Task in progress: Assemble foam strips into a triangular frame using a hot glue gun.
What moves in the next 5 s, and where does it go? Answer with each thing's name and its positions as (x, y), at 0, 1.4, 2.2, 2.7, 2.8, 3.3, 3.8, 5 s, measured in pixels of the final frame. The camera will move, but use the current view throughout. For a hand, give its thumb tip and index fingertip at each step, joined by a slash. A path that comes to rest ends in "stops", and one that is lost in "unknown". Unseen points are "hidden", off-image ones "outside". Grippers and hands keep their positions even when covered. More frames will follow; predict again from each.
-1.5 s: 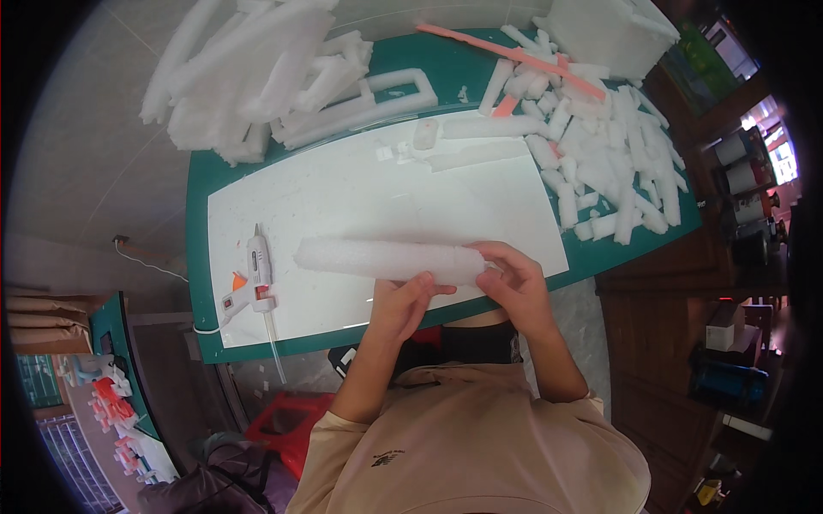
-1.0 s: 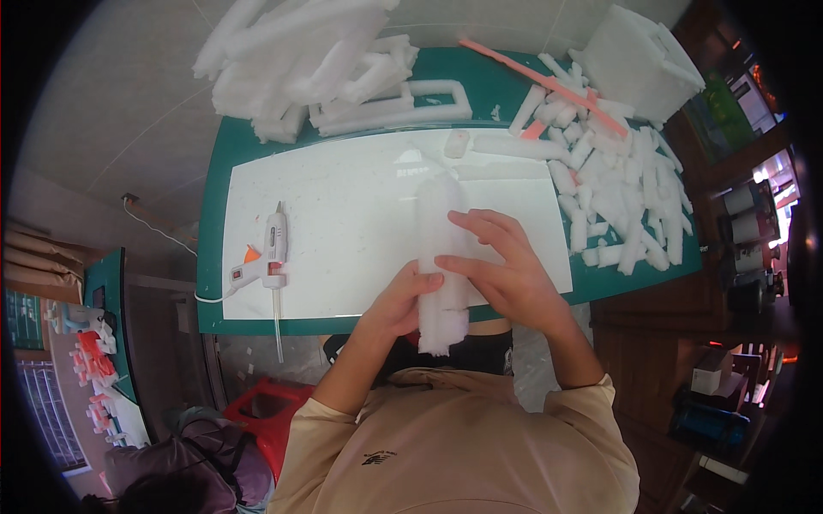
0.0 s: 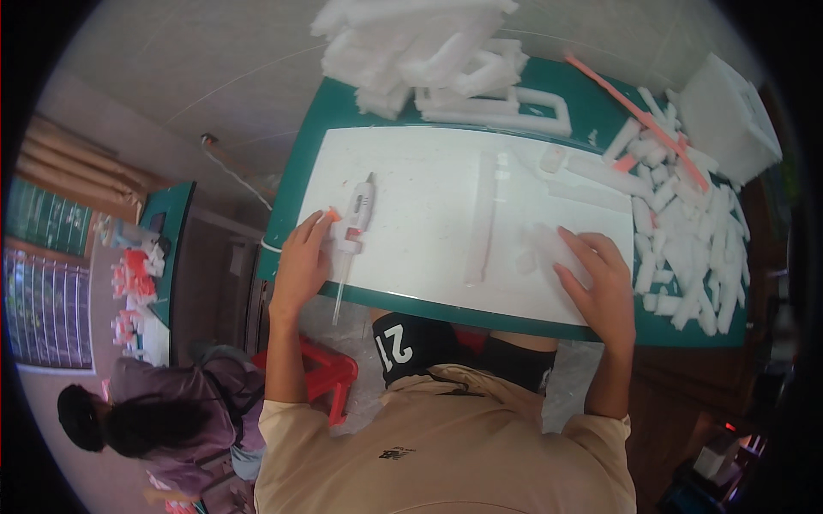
white foam strip: (561, 254) (581, 280) (527, 269) (522, 271) (524, 273) (538, 277) (533, 279) (540, 264)
short white foam piece: (527, 262) (512, 270) (465, 259) (457, 258) (458, 261) (473, 265) (469, 269) (478, 254)
left hand: (315, 254)/(328, 217) (515, 280)/(519, 249) (467, 276)/(478, 247) (462, 275)/(466, 246) (462, 275)/(462, 249) (468, 279)/(466, 256) (464, 283)/(467, 261) (316, 246)/(333, 213)
right hand: (566, 271)/(569, 233) (581, 293)/(580, 262) (529, 285)/(520, 252) (516, 287)/(509, 253) (513, 289)/(509, 254) (498, 288)/(503, 255) (494, 295)/(499, 261) (496, 273)/(505, 245)

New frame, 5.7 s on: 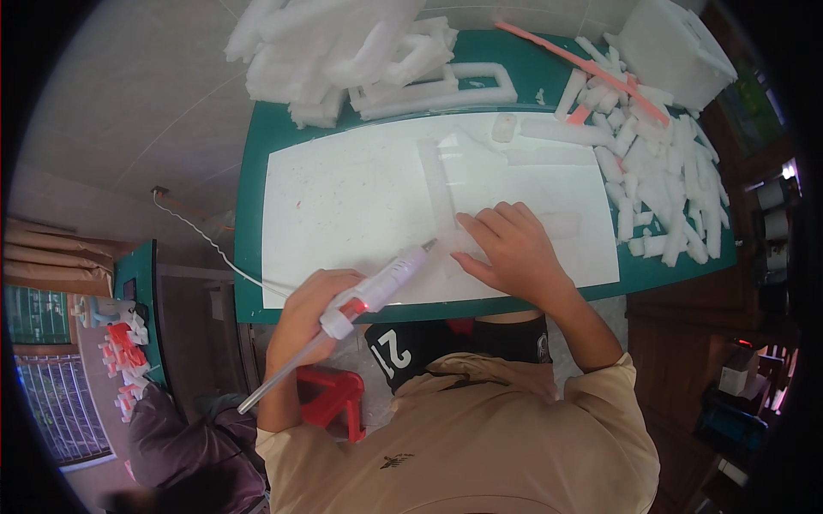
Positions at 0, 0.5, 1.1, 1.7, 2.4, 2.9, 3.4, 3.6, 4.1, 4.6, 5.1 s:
white foam strip: (517, 231) (520, 235) (518, 238) (519, 239) (520, 238) (525, 239) (522, 248) (528, 254) (527, 264) (528, 260) (529, 258)
white hot glue gun: (379, 288) (399, 290) (397, 291) (393, 291) (307, 241) (313, 242) stops
left hand: (355, 310)/(359, 284) (366, 314)/(374, 289) (364, 317)/(371, 293) (371, 317)/(371, 286) (284, 275)/(286, 242) (283, 289)/(290, 255) (395, 293)/(422, 265) (433, 290)/(461, 266) (440, 290)/(463, 269) (456, 283)/(455, 264) (454, 265)/(447, 255)
right hand: (464, 255)/(466, 219) (459, 261)/(460, 221) (457, 265)/(458, 224) (458, 263)/(460, 224) (468, 260)/(469, 222) (476, 259)/(478, 221) (479, 271)/(477, 232) (482, 280)/(484, 240) (496, 291)/(482, 243) (502, 281)/(493, 254) (503, 276)/(495, 247)

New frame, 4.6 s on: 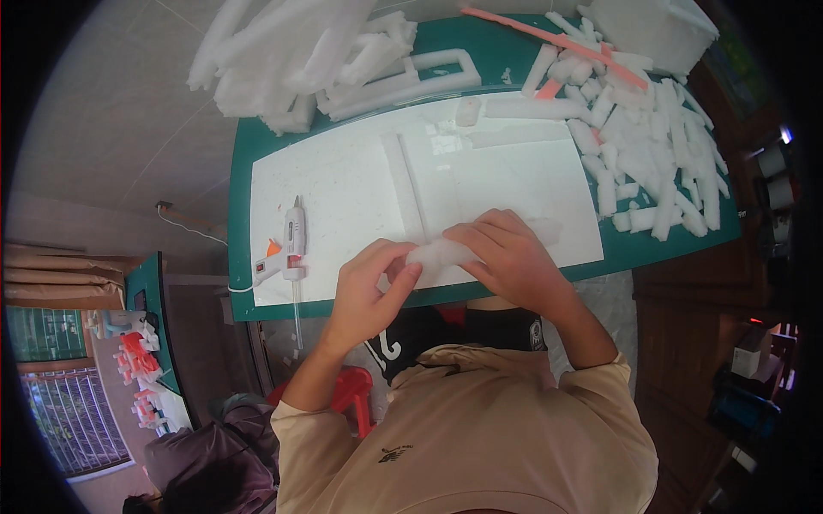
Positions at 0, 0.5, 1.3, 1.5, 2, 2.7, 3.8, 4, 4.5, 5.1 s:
white foam strip: (491, 242) (494, 240) (490, 241) (488, 240) (468, 239) (474, 239) (447, 256) (455, 253) (501, 265) (491, 236)
left hand: (418, 270)/(416, 251) (417, 252)/(411, 243) (424, 255)/(422, 247) (423, 253)/(422, 244) (418, 261)/(403, 240) (424, 259)/(414, 242) (408, 267)/(407, 257) (417, 261)/(413, 250) (453, 277)/(448, 264) (440, 261)/(430, 245)
right hand: (468, 266)/(453, 238) (469, 261)/(455, 231) (460, 268)/(449, 236) (460, 263)/(450, 232) (457, 263)/(442, 228) (461, 261)/(444, 231) (436, 270)/(427, 243) (445, 268)/(439, 236) (484, 281)/(480, 252) (472, 254)/(466, 236)

